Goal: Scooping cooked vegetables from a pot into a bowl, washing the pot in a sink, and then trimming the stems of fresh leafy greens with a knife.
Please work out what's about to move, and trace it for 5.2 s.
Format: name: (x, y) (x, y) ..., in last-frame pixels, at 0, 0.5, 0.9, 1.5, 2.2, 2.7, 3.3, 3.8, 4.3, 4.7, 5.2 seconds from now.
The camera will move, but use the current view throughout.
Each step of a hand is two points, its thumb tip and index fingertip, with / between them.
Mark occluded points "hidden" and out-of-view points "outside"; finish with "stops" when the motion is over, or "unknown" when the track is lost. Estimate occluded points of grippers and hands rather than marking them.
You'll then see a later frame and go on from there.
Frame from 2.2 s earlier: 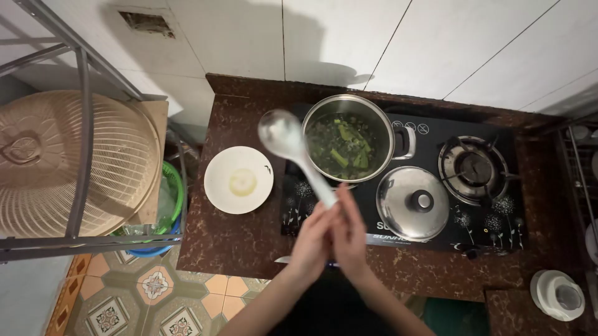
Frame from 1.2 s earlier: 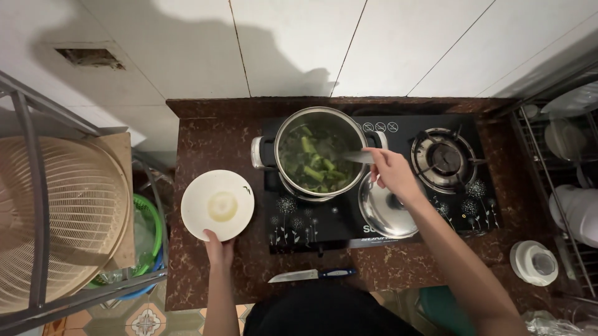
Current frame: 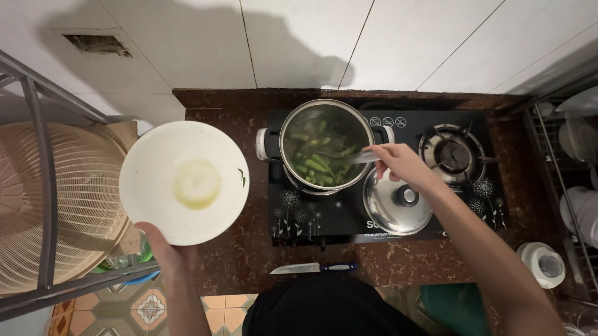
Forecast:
metal ladle: (350, 158) (347, 159) (359, 142) (361, 98) (393, 93) (349, 138) (336, 143) (379, 114) (343, 90) (367, 86) (353, 123)
white bowl: (184, 183) (205, 149) (232, 121) (273, 113) (264, 113) (252, 114) (246, 111) (244, 110) (277, 119) (269, 120) (249, 113)
left hand: (139, 223)/(151, 195) (159, 186)/(169, 168) (192, 149)/(188, 136) (237, 135)/(231, 128) (220, 142)/(222, 130) (206, 143)/(215, 127) (201, 141)/(210, 125) (203, 138)/(204, 128) (234, 142)/(240, 132) (225, 147)/(232, 134) (200, 144)/(213, 124)
right hand: (374, 147)/(363, 152) (379, 142)/(370, 152) (409, 129)/(397, 140) (431, 74)/(407, 88) (465, 94)/(437, 95) (379, 128)/(366, 129) (376, 128)/(371, 138) (437, 97)/(430, 111) (397, 66)/(385, 87) (427, 83)/(402, 85) (375, 137)/(366, 128)

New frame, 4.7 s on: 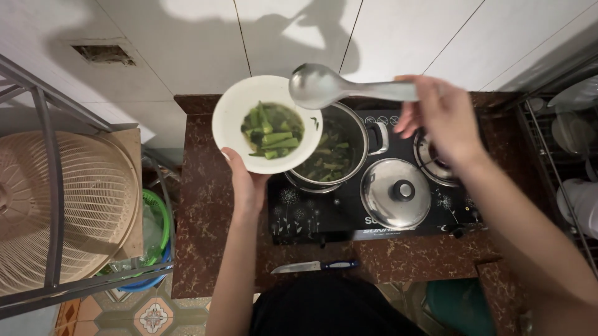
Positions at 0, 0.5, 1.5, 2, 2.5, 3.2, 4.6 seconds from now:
metal ladle: (360, 90) (349, 127) (339, 149) (366, 121) (338, 87) (379, 90) (344, 136)
white bowl: (267, 124) (247, 119) (241, 120) (242, 118) (262, 119) (252, 119) (231, 118)
left hand: (226, 151)/(233, 140) (202, 149)/(215, 130) (195, 148)/(205, 131) (200, 145)/(205, 132) (221, 144)/(223, 135) (206, 145)/(215, 130) (185, 147)/(195, 128)
right hand: (416, 85)/(394, 88) (371, 139)/(362, 131) (369, 131)/(368, 144) (411, 100)/(410, 116) (395, 53)/(390, 70) (442, 83)/(418, 88) (384, 119)/(383, 129)

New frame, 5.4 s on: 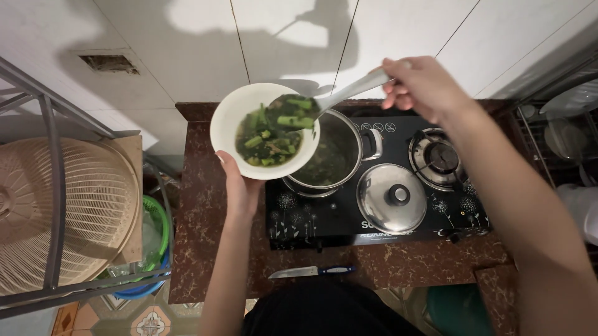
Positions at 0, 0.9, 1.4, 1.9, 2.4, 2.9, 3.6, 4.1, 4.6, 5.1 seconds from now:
metal ladle: (336, 97) (363, 130) (340, 148) (331, 152) (363, 131) (344, 99) (328, 116) (219, 174) (213, 189) (232, 213)
white bowl: (264, 131) (242, 129) (235, 132) (230, 133) (244, 132) (264, 135) (255, 137) (182, 199) (208, 204) (217, 202)
left hand: (220, 153)/(229, 141) (196, 154)/(211, 136) (188, 163)/(209, 141) (183, 164)/(201, 143) (201, 160)/(209, 145) (221, 158)/(226, 148) (207, 167)/(226, 148) (131, 228)/(159, 208) (175, 224)/(193, 212) (186, 220)/(197, 213)
right hand: (387, 63)/(380, 82) (388, 132)/(380, 128) (365, 132)/(359, 139) (361, 137)/(359, 147) (408, 109)/(403, 121) (399, 64)/(393, 80) (398, 119)/(376, 119) (262, 192)/(254, 176) (248, 215)/(239, 200) (245, 229)/(254, 217)

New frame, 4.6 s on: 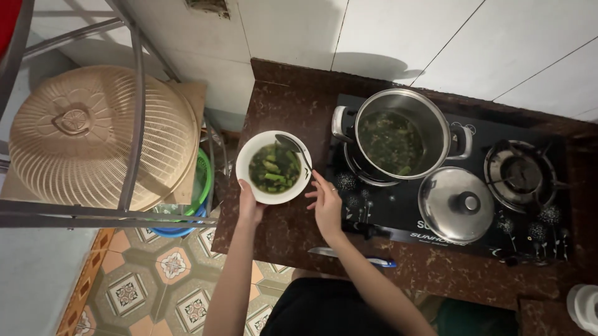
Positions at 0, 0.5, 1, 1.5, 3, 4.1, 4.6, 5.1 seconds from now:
metal ladle: (299, 153) (304, 183) (302, 191) stops
steel pot with two handles: (402, 134) (402, 134) (402, 134) (407, 133) (301, 178) (327, 183) (321, 180) (321, 176)
left hand: (242, 178)/(257, 171) (249, 177)/(257, 173) (258, 168)/(249, 167) (342, 110)/(346, 114) (231, 183)/(242, 183) (262, 208)/(276, 211) (261, 207)/(274, 213) (267, 209)/(279, 215)
right hand: (320, 187)/(314, 171) (308, 200)/(316, 191) (331, 232)/(319, 228) (493, 144)/(477, 143) (374, 156)/(370, 154) (366, 124)/(376, 137) (348, 113)/(357, 128) (334, 105)/(346, 119)

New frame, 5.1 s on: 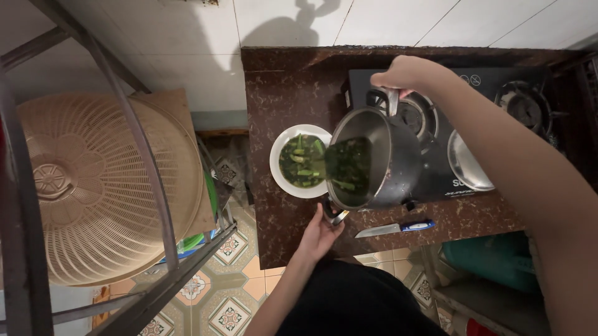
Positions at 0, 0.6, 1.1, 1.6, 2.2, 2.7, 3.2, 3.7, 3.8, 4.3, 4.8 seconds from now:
steel pot with two handles: (370, 159) (361, 151) (353, 147) (360, 144) (344, 149) (386, 134) outside outside outside outside outside
left hand: (317, 205)/(331, 208) (322, 201)/(337, 206) (330, 199)/(342, 204) (330, 197)/(343, 199) (331, 196)/(347, 192) (298, 179)/(318, 179) (595, 246)/(581, 267) outside outside outside outside
right hand: (378, 84)/(393, 96) (333, 73)/(355, 78) (299, 84)/(316, 78) (320, 70)/(341, 70) (275, 87)/(286, 78) (480, 35)/(456, 67) outside outside outside outside outside

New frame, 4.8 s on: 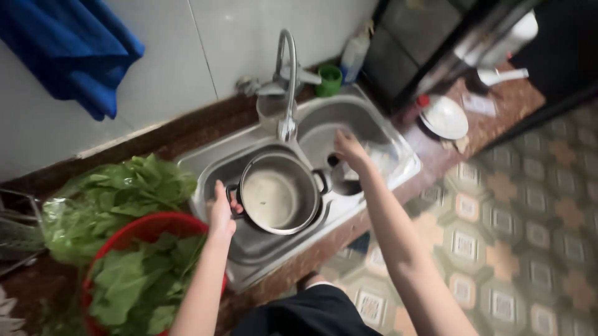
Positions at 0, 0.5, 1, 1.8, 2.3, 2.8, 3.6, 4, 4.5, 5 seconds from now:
steel pot with two handles: (278, 192) (308, 187) (331, 168) (339, 146) (324, 133) (301, 136) (294, 131) (320, 156) (352, 155) (310, 157)
left hand: (218, 181)/(231, 197) (251, 181)/(262, 190) (274, 173)/(283, 179) (287, 166)/(299, 175) (270, 150)/(282, 159) (274, 150)/(276, 154) (298, 140)/(294, 151) (275, 152)/(277, 162) (322, 184)/(332, 194) (284, 174)/(284, 175)
right hand: (338, 129)/(334, 135) (350, 80)/(341, 87) (383, 131)/(380, 141) (385, 100)/(384, 106) (377, 100)/(374, 99) (360, 116)/(358, 113) (343, 134)/(335, 136) (367, 127)/(363, 135) (367, 99)/(369, 102) (366, 134)/(363, 138)

